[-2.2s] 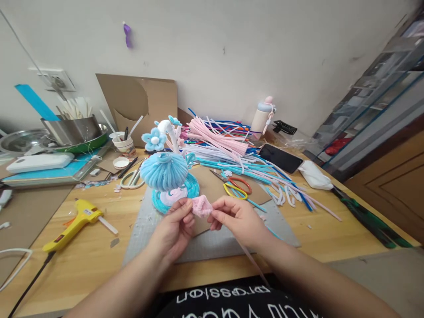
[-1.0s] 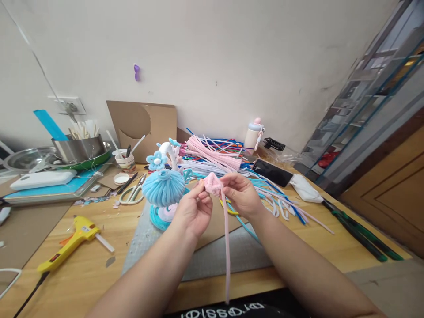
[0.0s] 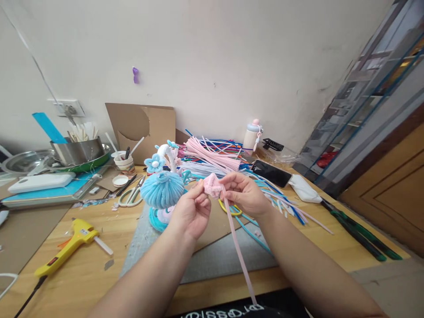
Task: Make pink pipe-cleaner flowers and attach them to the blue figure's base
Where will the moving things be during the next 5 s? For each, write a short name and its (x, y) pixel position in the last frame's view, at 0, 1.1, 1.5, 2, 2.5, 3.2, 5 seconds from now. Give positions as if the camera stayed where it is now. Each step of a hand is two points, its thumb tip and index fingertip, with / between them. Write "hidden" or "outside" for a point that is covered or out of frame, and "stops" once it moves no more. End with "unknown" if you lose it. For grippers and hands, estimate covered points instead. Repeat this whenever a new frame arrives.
pink pipe-cleaner flower: (213, 185) (215, 190) (216, 189) (209, 216) (205, 224) (207, 216) (210, 219)
long pink pipe cleaner: (238, 247) (212, 249) (208, 245) (193, 240) (198, 254) (232, 250) (226, 254)
left hand: (202, 182)/(201, 182) (208, 186)/(206, 189) (207, 188)/(204, 190) (207, 206)/(203, 211) (203, 213)/(200, 220) (210, 214)/(204, 211) unknown
right hand: (223, 194)/(220, 184) (220, 197)/(223, 192) (226, 192)/(218, 181) (213, 205)/(205, 201) (207, 206)/(206, 218) (217, 196)/(217, 194) (212, 228)/(210, 221)

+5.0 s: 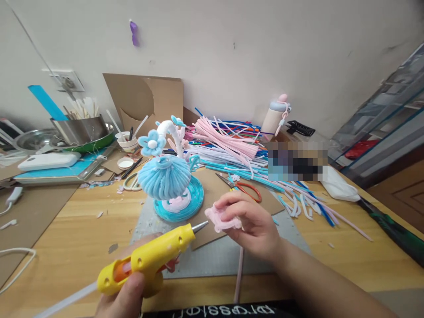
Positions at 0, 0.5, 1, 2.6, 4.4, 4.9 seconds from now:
pink pipe-cleaner flower: (222, 219) (239, 237) (219, 212) (226, 225) (224, 219) (224, 220)
yellow hot glue gun: hidden hidden (153, 260) (160, 269) hidden (164, 262)
right hand: (224, 229)/(222, 222) (242, 230)/(235, 236) (225, 199)/(219, 200) (221, 228)/(222, 222) (218, 223)/(222, 216) (219, 224)/(221, 216)

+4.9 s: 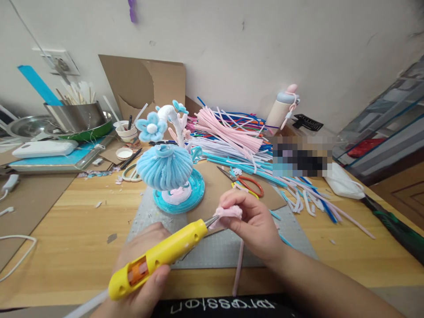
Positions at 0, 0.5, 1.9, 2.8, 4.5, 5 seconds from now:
pink pipe-cleaner flower: (227, 214) (228, 213) (231, 210) (232, 209) (225, 205) (225, 204)
left hand: (171, 263)/(171, 274) (170, 264)/(169, 271) (172, 264)/(170, 272) (167, 261)/(164, 273) (174, 255)/(177, 257) (173, 257)/(179, 258)
right hand: (221, 217)/(224, 210) (222, 217)/(226, 209) (224, 214)/(230, 206) (228, 212)/(232, 203) (224, 203)/(227, 197) (225, 203)/(228, 198)

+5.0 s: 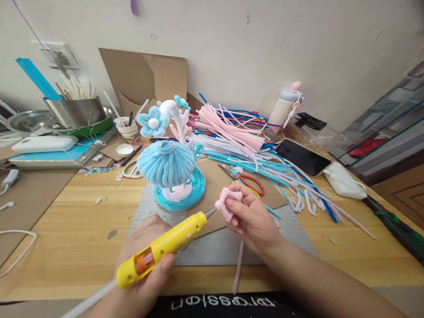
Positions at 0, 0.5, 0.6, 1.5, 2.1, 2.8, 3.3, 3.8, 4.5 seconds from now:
pink pipe-cleaner flower: (227, 202) (227, 202) (227, 202) (227, 203) (227, 203) (220, 208) (223, 197) (221, 202) (216, 235)
yellow hot glue gun: (166, 245) (165, 248) (167, 248) (175, 246) (179, 246) (168, 242) (106, 240) (93, 218) (97, 218)
left hand: (175, 254)/(180, 256) (174, 258)/(183, 251) (175, 258)/(184, 253) (183, 254)/(186, 258) (188, 257)/(188, 258) (175, 250)/(180, 249) (114, 248)/(122, 240) (111, 220)/(104, 217) (216, 243)/(212, 238)
right hand: (227, 201)/(229, 195) (227, 200)/(229, 195) (227, 201)/(230, 195) (226, 200)/(229, 196) (226, 200)/(229, 195) (217, 207)/(219, 204) (224, 197)/(227, 190) (218, 204)/(223, 196) (233, 196)/(230, 186)

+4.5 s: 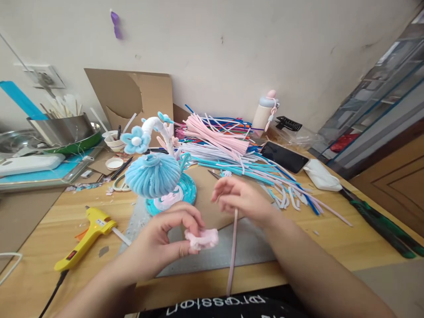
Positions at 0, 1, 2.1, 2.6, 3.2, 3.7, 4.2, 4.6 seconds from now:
pink pipe-cleaner flower: (203, 239) (198, 222) (195, 224) (191, 228) (190, 225) (190, 226) (188, 223) (184, 219)
long pink pipe cleaner: (234, 242) (239, 205) (212, 239) (197, 251) (197, 251) (197, 250) (197, 247) (188, 247)
left hand: (202, 247)/(199, 243) (202, 225)/(199, 226) (198, 232)/(196, 225) (199, 236)/(197, 230) (195, 234)/(192, 219) (194, 235)/(197, 229) (189, 229)/(186, 221) (183, 223)/(179, 217)
right hand: (220, 200)/(217, 191) (258, 169)/(258, 171) (218, 202)/(214, 205) (206, 222)/(202, 224) (205, 222)/(198, 226) (205, 222)/(199, 223) (211, 216)/(203, 213) (206, 214)/(199, 209)

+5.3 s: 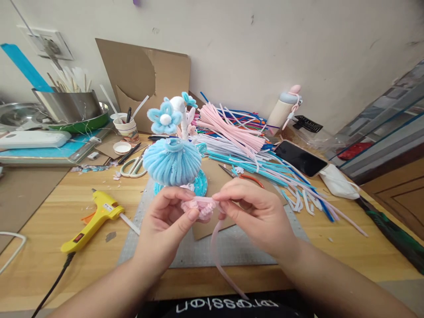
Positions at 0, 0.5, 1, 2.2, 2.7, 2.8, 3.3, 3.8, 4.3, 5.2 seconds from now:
pink pipe-cleaner flower: (201, 208) (205, 211) (213, 214) (216, 221) (215, 222) (215, 222) (215, 221) (215, 222) (216, 222) (213, 217)
long pink pipe cleaner: (214, 246) (203, 250) (204, 255) stops
left hand: (195, 210)/(189, 202) (200, 206)/(196, 202) (207, 204)/(205, 198) (211, 213)/(209, 209) (213, 222)/(206, 213) (214, 222)/(207, 212) (215, 224)/(206, 216) (215, 225)/(208, 216) (210, 213)/(209, 207) (208, 207)/(207, 204)
right hand: (223, 203)/(213, 202) (220, 205)/(214, 205) (223, 206)/(218, 205) (225, 218)/(215, 212) (233, 224)/(231, 200) (233, 223)/(229, 202) (233, 224)/(230, 202) (232, 226)/(226, 202) (226, 220)/(224, 215) (221, 212)/(220, 212)

